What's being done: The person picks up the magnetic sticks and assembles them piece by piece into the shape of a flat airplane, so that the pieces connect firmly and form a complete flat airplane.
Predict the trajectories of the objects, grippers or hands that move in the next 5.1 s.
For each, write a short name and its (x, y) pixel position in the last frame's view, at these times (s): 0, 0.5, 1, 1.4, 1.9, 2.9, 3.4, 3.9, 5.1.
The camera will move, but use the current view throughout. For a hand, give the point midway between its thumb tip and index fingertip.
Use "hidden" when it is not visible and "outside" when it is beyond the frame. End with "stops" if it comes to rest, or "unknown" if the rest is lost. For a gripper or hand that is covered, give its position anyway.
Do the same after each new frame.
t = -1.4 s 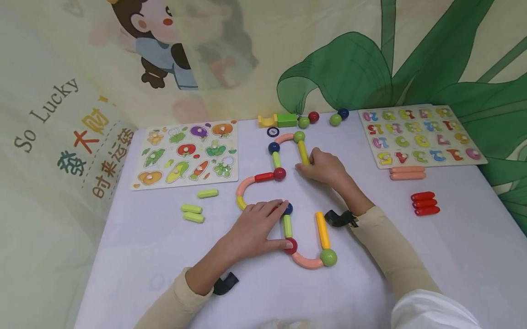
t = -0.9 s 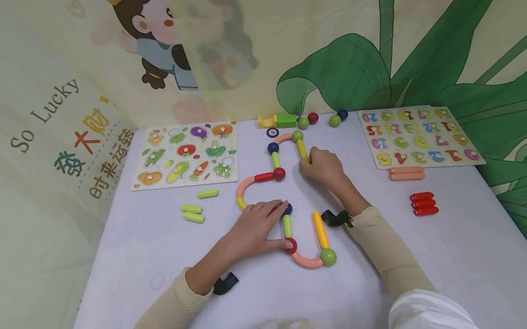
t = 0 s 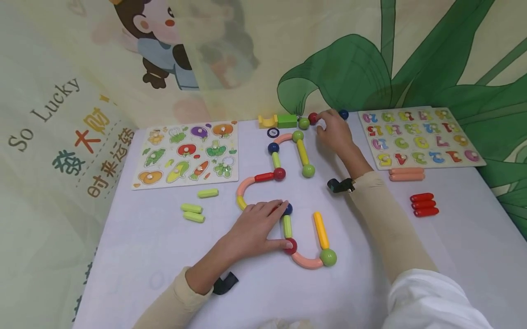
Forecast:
green magnetic ball: (303, 123) (303, 126) (312, 133) (323, 179) (315, 206) stops
right hand: (316, 123) (302, 126) (308, 133) (318, 176) (307, 207) (315, 197) (309, 209) (310, 173) (314, 185)

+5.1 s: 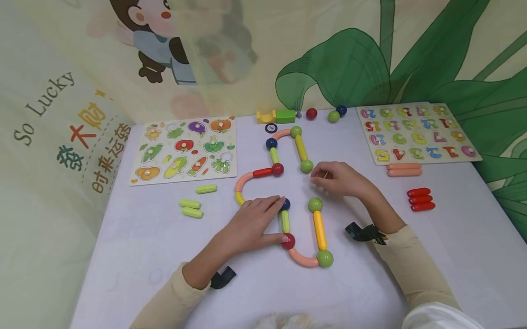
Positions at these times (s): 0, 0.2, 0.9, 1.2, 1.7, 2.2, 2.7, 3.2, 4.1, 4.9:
short light green magnetic stick: (206, 188) (206, 188) (206, 188) (206, 188) (206, 190) (249, 179) (293, 167) stops
left hand: (285, 221) (285, 221) (289, 269) (287, 276) unknown
right hand: (312, 181) (319, 180) (246, 171) (212, 182) (207, 191) (249, 182) (293, 170) (293, 171) (290, 168) (199, 198)

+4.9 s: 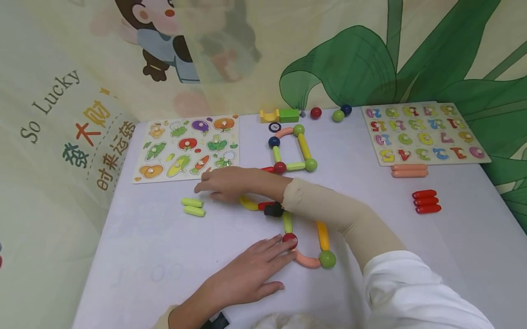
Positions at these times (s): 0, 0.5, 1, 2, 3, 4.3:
short light green magnetic stick: (192, 202) hidden hidden (257, 187) (302, 204) (304, 204)
short light green magnetic stick: (194, 211) (197, 209) (204, 208) (219, 208) stops
right hand: (202, 197) (194, 214) (201, 208) (250, 191) (296, 207) (383, 167)

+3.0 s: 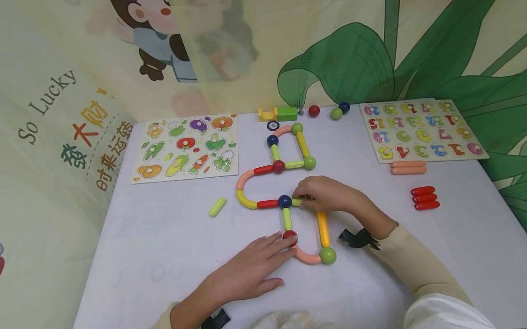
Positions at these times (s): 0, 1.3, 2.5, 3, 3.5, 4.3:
long pink magnetic stick: (408, 164) hidden (337, 166) (330, 167) stops
long pink magnetic stick: (408, 171) (408, 171) (408, 171) (408, 171) (407, 179) (390, 178)
left hand: (289, 270) (291, 260) (288, 208) stops
right hand: (295, 205) (381, 164) (332, 169) (332, 166) (396, 177) (384, 180)

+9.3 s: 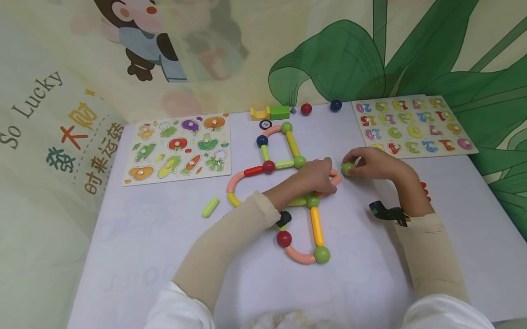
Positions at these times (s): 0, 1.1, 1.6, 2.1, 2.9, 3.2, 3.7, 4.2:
long pink magnetic stick: (333, 172) (332, 170) (321, 167) stops
short red magnetic stick: (423, 185) (423, 185) (423, 185) (411, 188) (353, 164) stops
short red magnetic stick: (426, 192) (426, 192) (426, 192) (426, 192) (426, 192) (426, 192) (412, 194) (411, 194)
left hand: (329, 182) (331, 179) (334, 183) (322, 207) (322, 208) (322, 209) (322, 208) (317, 207)
right hand: (343, 168) (342, 170) (380, 164) (403, 187) (351, 163) (367, 158) (404, 188) (397, 192)

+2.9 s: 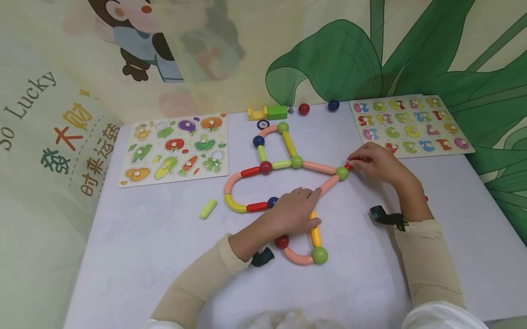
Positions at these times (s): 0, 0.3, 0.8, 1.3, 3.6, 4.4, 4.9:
short red magnetic stick: (416, 193) (416, 193) (410, 195) (409, 195) (358, 179) stops
short red magnetic stick: (426, 199) (426, 199) (426, 199) (426, 199) (417, 201) (402, 189) hidden
right hand: (349, 163) (364, 158) (402, 188) (395, 191) (413, 197) (381, 164) (331, 108)

